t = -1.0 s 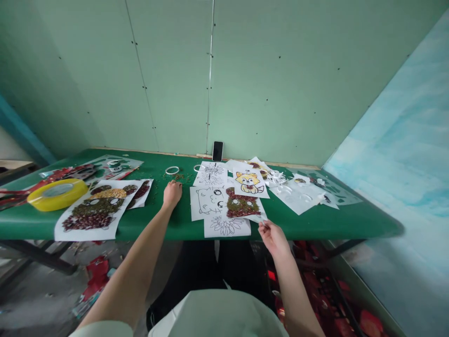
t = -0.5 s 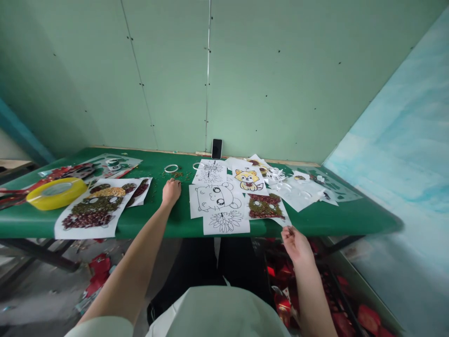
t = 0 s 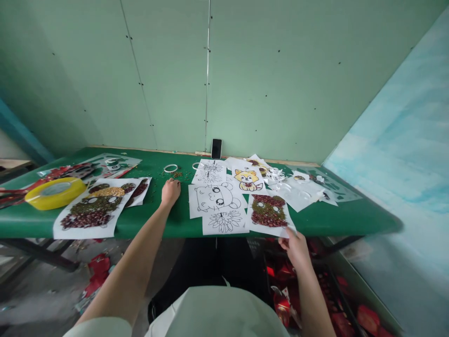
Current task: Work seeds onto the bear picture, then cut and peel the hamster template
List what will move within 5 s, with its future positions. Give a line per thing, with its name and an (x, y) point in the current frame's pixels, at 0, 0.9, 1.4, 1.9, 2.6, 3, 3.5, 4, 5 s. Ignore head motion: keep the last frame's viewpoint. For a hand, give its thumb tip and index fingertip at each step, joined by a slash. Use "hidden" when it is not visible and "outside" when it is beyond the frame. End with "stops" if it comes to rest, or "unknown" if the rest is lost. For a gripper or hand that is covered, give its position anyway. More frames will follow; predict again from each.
bear seed picture on white paper: (269, 212) (272, 211) (274, 215) (273, 219) (276, 220) (277, 221) (286, 233) (283, 234) (262, 222)
right hand: (282, 223)/(284, 230) (291, 227)/(293, 222) (293, 230)/(294, 227) (290, 227)/(290, 226) unknown

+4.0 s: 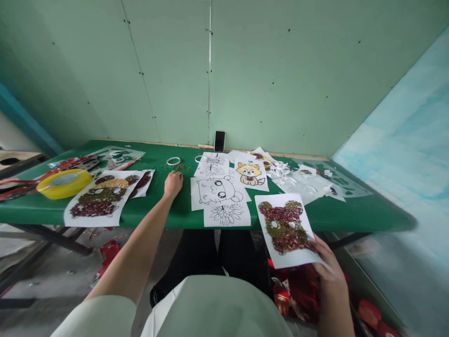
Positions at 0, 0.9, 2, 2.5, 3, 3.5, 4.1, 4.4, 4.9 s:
bear seed picture on white paper: (285, 228) (264, 216) (224, 195) (219, 197) stops
left hand: (181, 175)/(182, 177) (181, 175)/(182, 178) (181, 175)/(183, 177) (187, 178)/(187, 179) (220, 184)/(222, 185) (228, 185)/(231, 184) (227, 188)/(228, 191) (223, 188)/(227, 192) (222, 188)/(225, 192)
right hand: (313, 260)/(306, 242) (282, 239)/(280, 228) (238, 201)/(237, 196) (250, 191)/(249, 191) stops

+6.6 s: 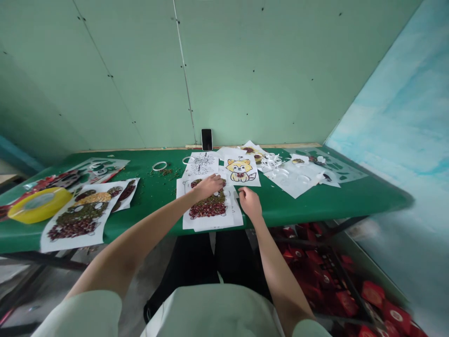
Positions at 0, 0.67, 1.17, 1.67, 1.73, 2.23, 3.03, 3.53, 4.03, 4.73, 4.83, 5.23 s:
left hand: (212, 187)/(219, 189) (191, 178)/(192, 178) (195, 177)/(194, 176) unknown
right hand: (242, 192)/(238, 192) (241, 192)/(237, 192) (241, 192)/(237, 193) (241, 192)/(237, 192) (241, 193)/(237, 192) (241, 193)/(236, 193) (241, 192)/(236, 193) (241, 193)/(236, 192) (241, 193)/(237, 193) (250, 192)/(244, 190) (261, 195)/(259, 189) (272, 194)/(287, 188)

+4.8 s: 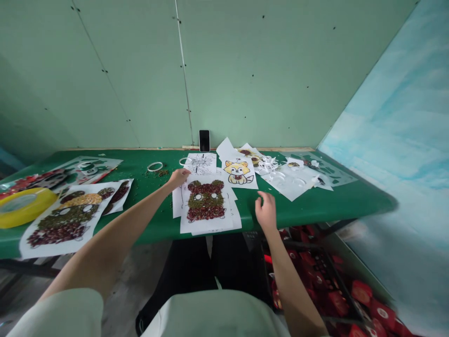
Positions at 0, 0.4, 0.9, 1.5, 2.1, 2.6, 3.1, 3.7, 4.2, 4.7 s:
left hand: (189, 175)/(191, 175) (185, 175)/(188, 174) (169, 176)/(175, 174) (161, 180)/(166, 179) (165, 181)/(171, 181) stops
right hand: (259, 198)/(257, 192) (269, 197)/(283, 191) (258, 196)/(266, 189) (241, 202)/(250, 192) (231, 190)/(232, 177) (244, 197)/(247, 194) (241, 194)/(237, 187) (242, 197)/(236, 196) (238, 200)/(240, 194) (236, 196)/(238, 195)

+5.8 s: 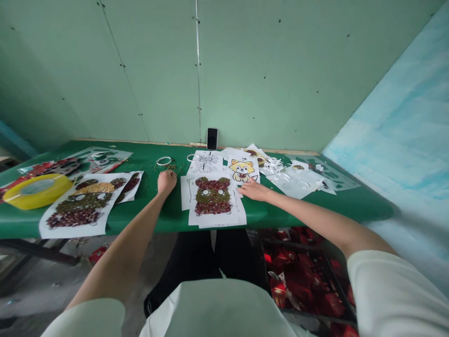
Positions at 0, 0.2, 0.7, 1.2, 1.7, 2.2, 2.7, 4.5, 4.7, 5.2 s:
left hand: (172, 176)/(177, 178) (171, 176)/(177, 178) (171, 176)/(177, 178) (174, 174)/(178, 177) (174, 174)/(177, 177) (174, 174)/(177, 177) (174, 174)/(177, 177) (173, 172)/(171, 168) (173, 169)/(171, 165) (180, 164)/(168, 165)
right hand: (243, 190)/(240, 194) (243, 190)/(241, 195) (240, 190)/(244, 195) (215, 177)/(220, 176) (200, 179)/(203, 180) (200, 178)/(204, 177) (196, 172)/(203, 176) unknown

